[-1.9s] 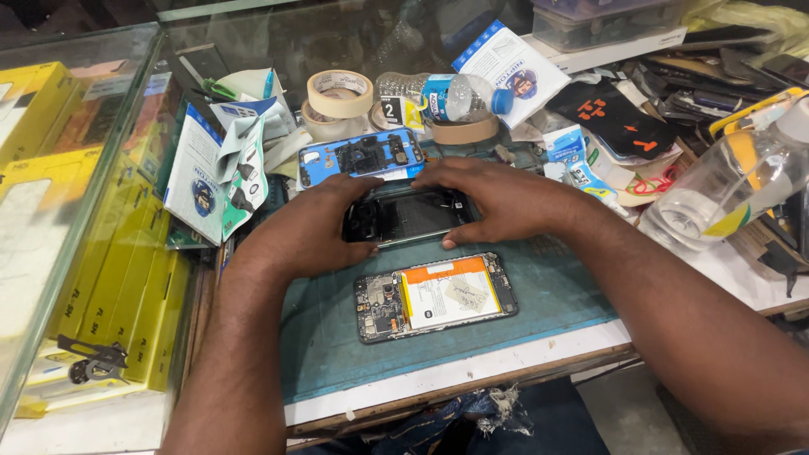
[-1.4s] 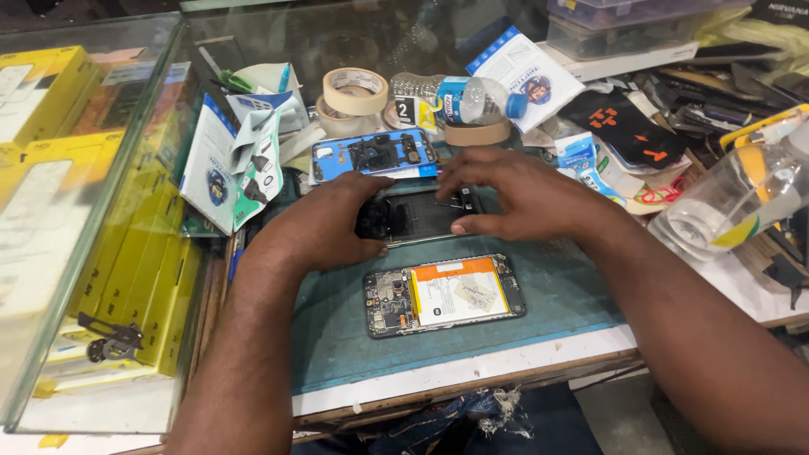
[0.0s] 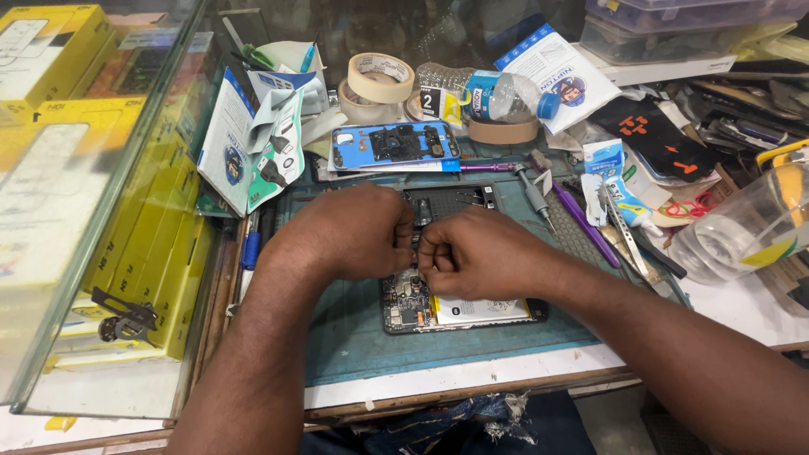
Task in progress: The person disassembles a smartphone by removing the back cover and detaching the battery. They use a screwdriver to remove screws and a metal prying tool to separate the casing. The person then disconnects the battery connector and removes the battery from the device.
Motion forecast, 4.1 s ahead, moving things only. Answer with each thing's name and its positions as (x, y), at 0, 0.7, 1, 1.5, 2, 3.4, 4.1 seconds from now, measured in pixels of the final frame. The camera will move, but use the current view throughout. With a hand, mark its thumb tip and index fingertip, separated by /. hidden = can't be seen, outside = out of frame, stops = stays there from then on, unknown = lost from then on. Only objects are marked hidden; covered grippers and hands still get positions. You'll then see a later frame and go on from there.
left hand: (394, 259)/(388, 253) (389, 252)/(393, 248) (390, 253)/(392, 248) (391, 250)/(390, 248) (390, 266)/(388, 258) (419, 298)/(413, 261) (445, 274)/(436, 271)
right hand: (436, 282)/(438, 277) (435, 283)/(436, 276) (435, 285)/(436, 276) (435, 275)/(435, 270) (432, 279)/(435, 269) (460, 268)/(439, 249) (496, 274)/(487, 268)

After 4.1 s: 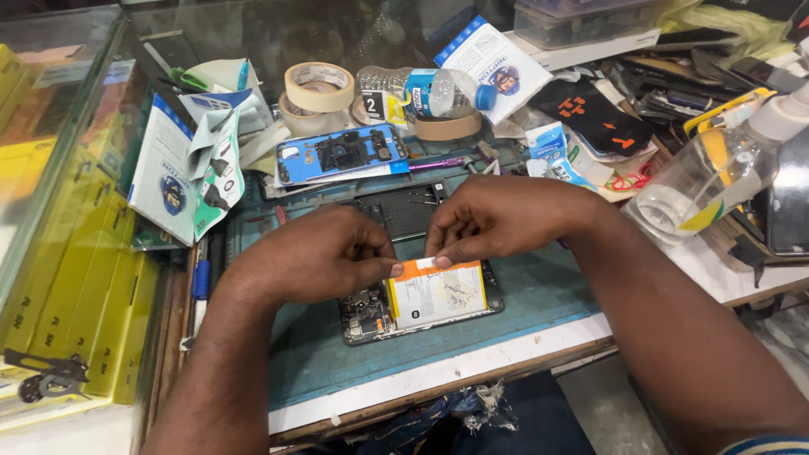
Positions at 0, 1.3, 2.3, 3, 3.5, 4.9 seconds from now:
white and orange phone battery: (437, 291) (409, 193) (430, 197) (430, 199) (428, 203) (418, 203)
left hand: (391, 276)/(384, 273) (403, 239)/(390, 145) (354, 224)/(352, 205) (344, 231)/(357, 220) (341, 226)/(354, 215) (388, 352)/(384, 269)
right hand: (441, 268)/(435, 263) (422, 165)/(409, 159) (451, 228)/(429, 170) (450, 232)/(428, 178) (447, 232)/(427, 181) (445, 285)/(442, 259)

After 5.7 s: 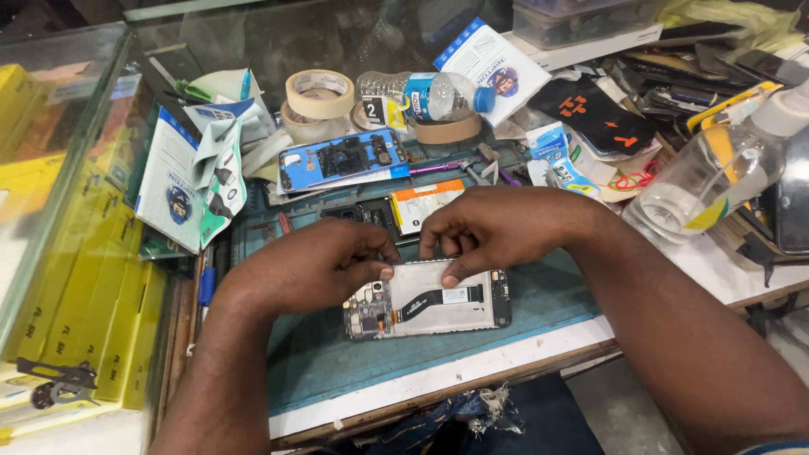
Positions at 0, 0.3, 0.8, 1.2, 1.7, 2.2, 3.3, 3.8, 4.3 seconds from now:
opened smartphone chassis: (427, 298) (418, 280) (412, 265) (410, 264) (408, 264) (410, 265) (412, 262) (408, 245) (421, 245)
left hand: (392, 275)/(390, 266) (386, 245)/(383, 240) (360, 221)/(374, 212) (354, 218)/(368, 213) (357, 220)/(356, 221) (363, 220)/(362, 218) (358, 210)/(368, 201) (362, 228)/(362, 222) (370, 238)/(355, 239)
right hand: (447, 288)/(435, 265) (433, 267)/(435, 255) (430, 255)/(431, 244) (436, 249)/(417, 232) (456, 238)/(427, 230) (433, 237)/(439, 241) (406, 233)/(410, 232) (405, 217)/(410, 219) (413, 214)/(408, 215)

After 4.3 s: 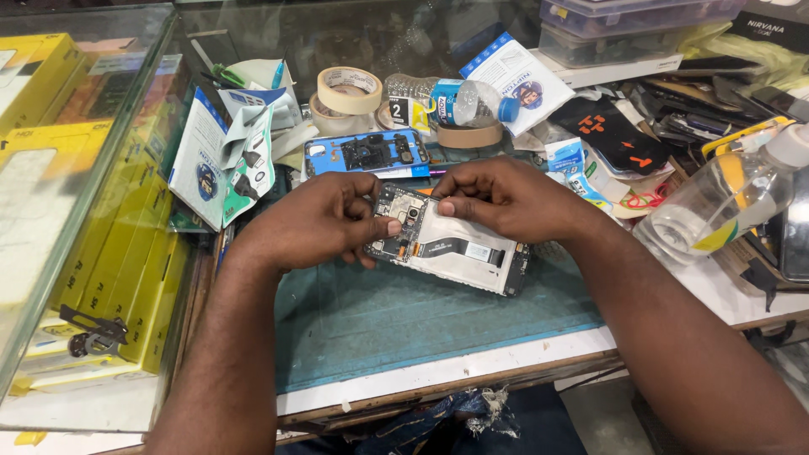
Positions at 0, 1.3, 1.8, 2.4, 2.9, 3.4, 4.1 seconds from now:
opened smartphone chassis: (445, 241) (436, 242) (450, 269) (457, 297) (451, 299) stops
left hand: (399, 229)/(383, 230) (396, 226)/(396, 195) (400, 229)/(401, 226) (398, 273)/(391, 270) (392, 274)/(389, 272) (392, 271)/(382, 270) (385, 260)/(376, 269)
right hand: (441, 210)/(434, 212) (438, 210)/(434, 209) (440, 241)/(431, 238) (446, 273)/(441, 263) (445, 278)/(437, 266) stops

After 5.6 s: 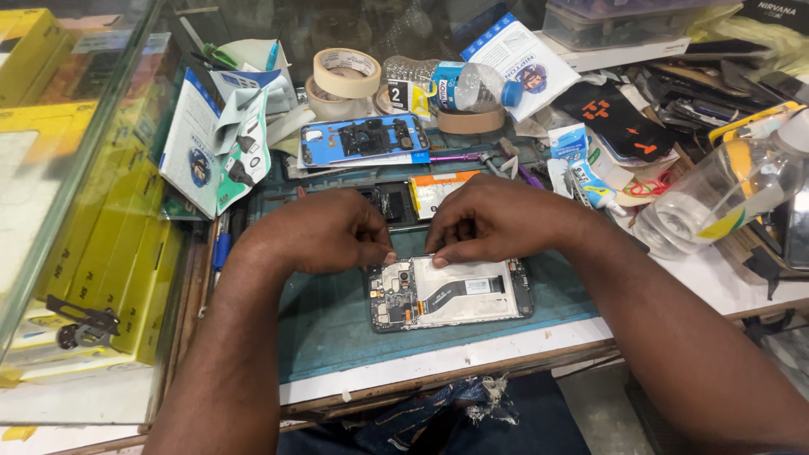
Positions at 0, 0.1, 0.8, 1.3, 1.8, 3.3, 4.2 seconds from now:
left hand: (386, 263)/(380, 260) (386, 265)/(381, 260) (380, 270)/(373, 258) (388, 268)/(384, 257) (434, 314)/(436, 260) (421, 287)/(429, 260) (418, 288)/(426, 262)
right hand: (439, 267)/(435, 256) (443, 267)/(435, 257) (440, 269)/(430, 259) (445, 268)/(437, 255) (505, 247)/(505, 237) (513, 280)/(511, 275) (491, 283)/(496, 268)

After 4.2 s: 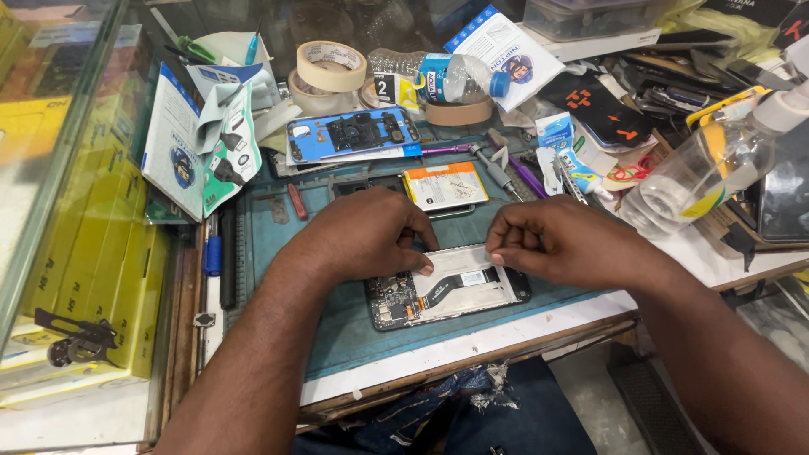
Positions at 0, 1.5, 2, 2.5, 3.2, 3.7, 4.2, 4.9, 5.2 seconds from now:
opened smartphone chassis: (447, 287) (434, 290) (425, 292) (440, 284) (443, 285) (441, 285) (447, 285) (438, 242) (453, 170)
left hand: (423, 276)/(427, 250) (392, 267)/(387, 254) (392, 267)/(387, 252) (394, 269)/(391, 255) (394, 267)/(397, 255) (397, 298)/(397, 256) (399, 259)/(409, 245) (404, 177)/(405, 145) (407, 131)/(373, 128)
right hand: (493, 267)/(496, 252) (420, 308)/(426, 300) (411, 319)/(419, 302) (470, 281)/(444, 253) (519, 247)/(512, 236) (505, 303)/(469, 230) (497, 273)/(469, 248) (499, 230)/(476, 228) (508, 211)/(491, 198)

